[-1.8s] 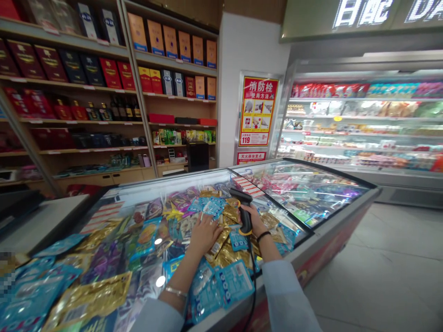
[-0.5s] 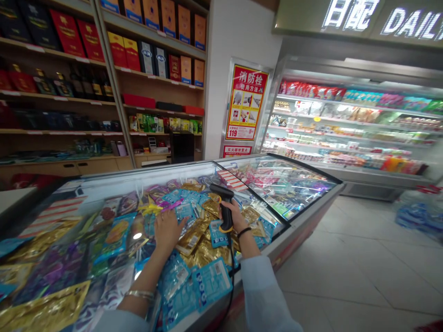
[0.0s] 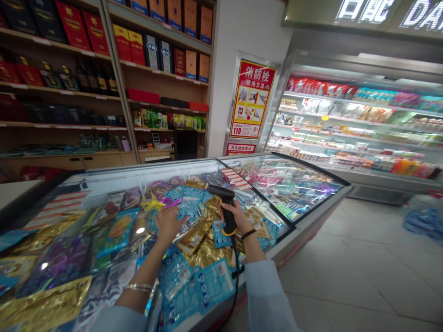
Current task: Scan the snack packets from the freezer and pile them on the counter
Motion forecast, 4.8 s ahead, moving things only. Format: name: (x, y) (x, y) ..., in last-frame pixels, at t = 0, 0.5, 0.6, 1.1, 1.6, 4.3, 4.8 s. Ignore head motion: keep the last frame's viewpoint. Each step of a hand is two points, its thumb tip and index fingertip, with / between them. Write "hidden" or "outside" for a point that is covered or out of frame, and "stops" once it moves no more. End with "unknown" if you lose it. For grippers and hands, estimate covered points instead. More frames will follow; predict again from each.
black and yellow barcode scanner: (226, 207) (228, 211) (227, 211) (228, 211) (228, 211) (109, 239) (116, 228)
small blue snack packet: (168, 207) (147, 191) (143, 188) (146, 188) (146, 189) hidden hidden
right hand: (221, 204)/(220, 205) (224, 211)/(219, 209) (224, 212)/(219, 210) (225, 213)/(221, 211) (226, 212)/(222, 209) (92, 244)/(97, 242) (103, 231)/(104, 228)

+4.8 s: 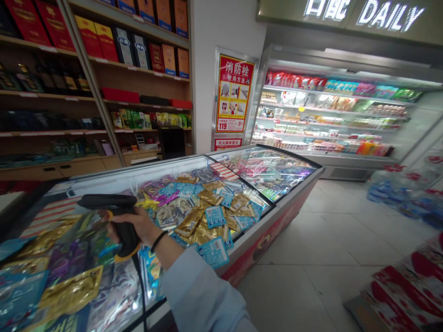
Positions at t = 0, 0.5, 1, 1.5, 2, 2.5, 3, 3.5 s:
black and yellow barcode scanner: (120, 219) (179, 190) (228, 191) stops
right hand: (110, 222)/(109, 221) (174, 190)/(171, 190) (226, 188)/(223, 188) stops

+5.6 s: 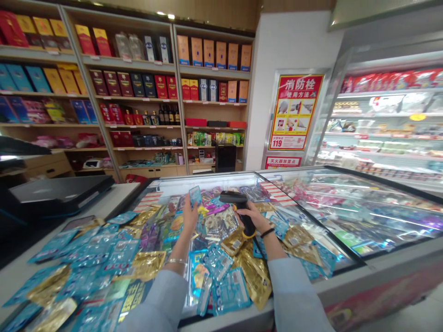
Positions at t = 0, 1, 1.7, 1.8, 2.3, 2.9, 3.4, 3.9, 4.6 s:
black and yellow barcode scanner: (242, 210) (172, 212) (164, 220) (164, 220) (169, 215) (243, 189) (245, 200) (246, 199) (242, 200)
small blue snack packet: hidden hidden hidden hidden hidden (216, 201) (219, 200) (218, 197) (212, 183)
right hand: (238, 211)/(238, 211) (168, 210)/(169, 210) (159, 218)/(161, 218) (159, 218)/(161, 218) (164, 214)/(165, 213) (239, 189)/(237, 188) (242, 196)/(242, 199) (242, 195)/(243, 198) (237, 199)/(238, 202)

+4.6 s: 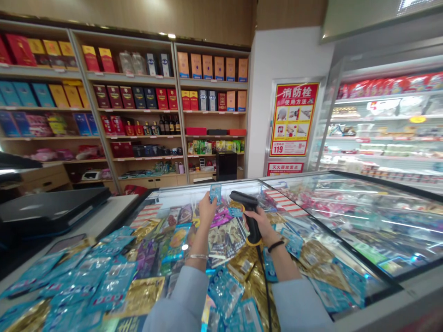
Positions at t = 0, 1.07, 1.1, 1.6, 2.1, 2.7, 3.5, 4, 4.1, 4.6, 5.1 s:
black and yellow barcode scanner: (249, 213) (249, 215) (249, 215) (251, 214) (157, 231) (152, 241) (147, 251) (149, 251) (147, 254) (180, 225) (222, 211)
small blue snack packet: (215, 194) (196, 191) (196, 191) (139, 200) (106, 223) (110, 229) (115, 237) (116, 237) (114, 241) hidden hidden
left hand: (215, 198)/(215, 195) (195, 196)/(195, 194) (195, 196)/(195, 194) (147, 200)/(146, 199) (109, 227)/(101, 217) (104, 240)/(100, 236) (106, 238)/(103, 237) (105, 238)/(104, 237) (104, 236)/(104, 234) (117, 223)/(117, 219) (115, 220)/(111, 218)
right hand: (244, 211)/(246, 215) (244, 213)/(246, 220) (244, 213)/(245, 220) (245, 214)/(244, 212) (150, 228)/(152, 228) unknown

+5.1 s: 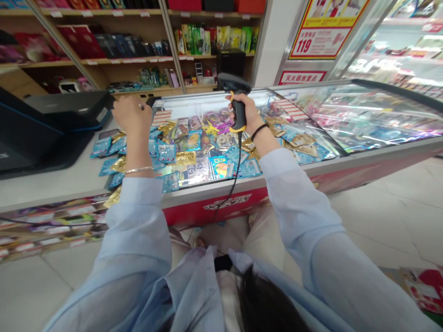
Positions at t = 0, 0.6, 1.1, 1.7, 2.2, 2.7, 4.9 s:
black and yellow barcode scanner: (237, 100) (284, 91) (281, 114) (278, 115) (265, 94) (242, 114) (177, 127)
small blue snack packet: (244, 116) (244, 116) (244, 116) (243, 117) (207, 87) (185, 101) hidden
left hand: (143, 105)/(137, 106) (201, 106)/(200, 107) (239, 114)/(237, 110) (242, 124)/(237, 120) (209, 92)/(206, 93) (188, 106)/(183, 105) (136, 138)/(136, 138)
right hand: (235, 93)/(227, 100) (282, 89)/(275, 89) (279, 110)/(277, 112) (276, 112)/(274, 115) (261, 92)/(259, 97) (236, 114)/(238, 118) (172, 126)/(174, 129)

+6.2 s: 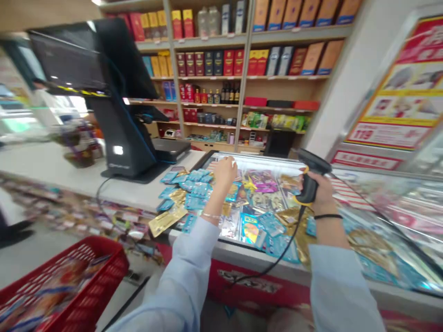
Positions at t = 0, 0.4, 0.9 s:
black and yellow barcode scanner: (311, 176) (353, 195) (340, 199)
left hand: (234, 163)/(234, 161) (283, 188)/(282, 186) (288, 204)/(282, 206)
right hand: (308, 173)/(303, 171) (350, 191)/(344, 190) (336, 195)/(331, 194)

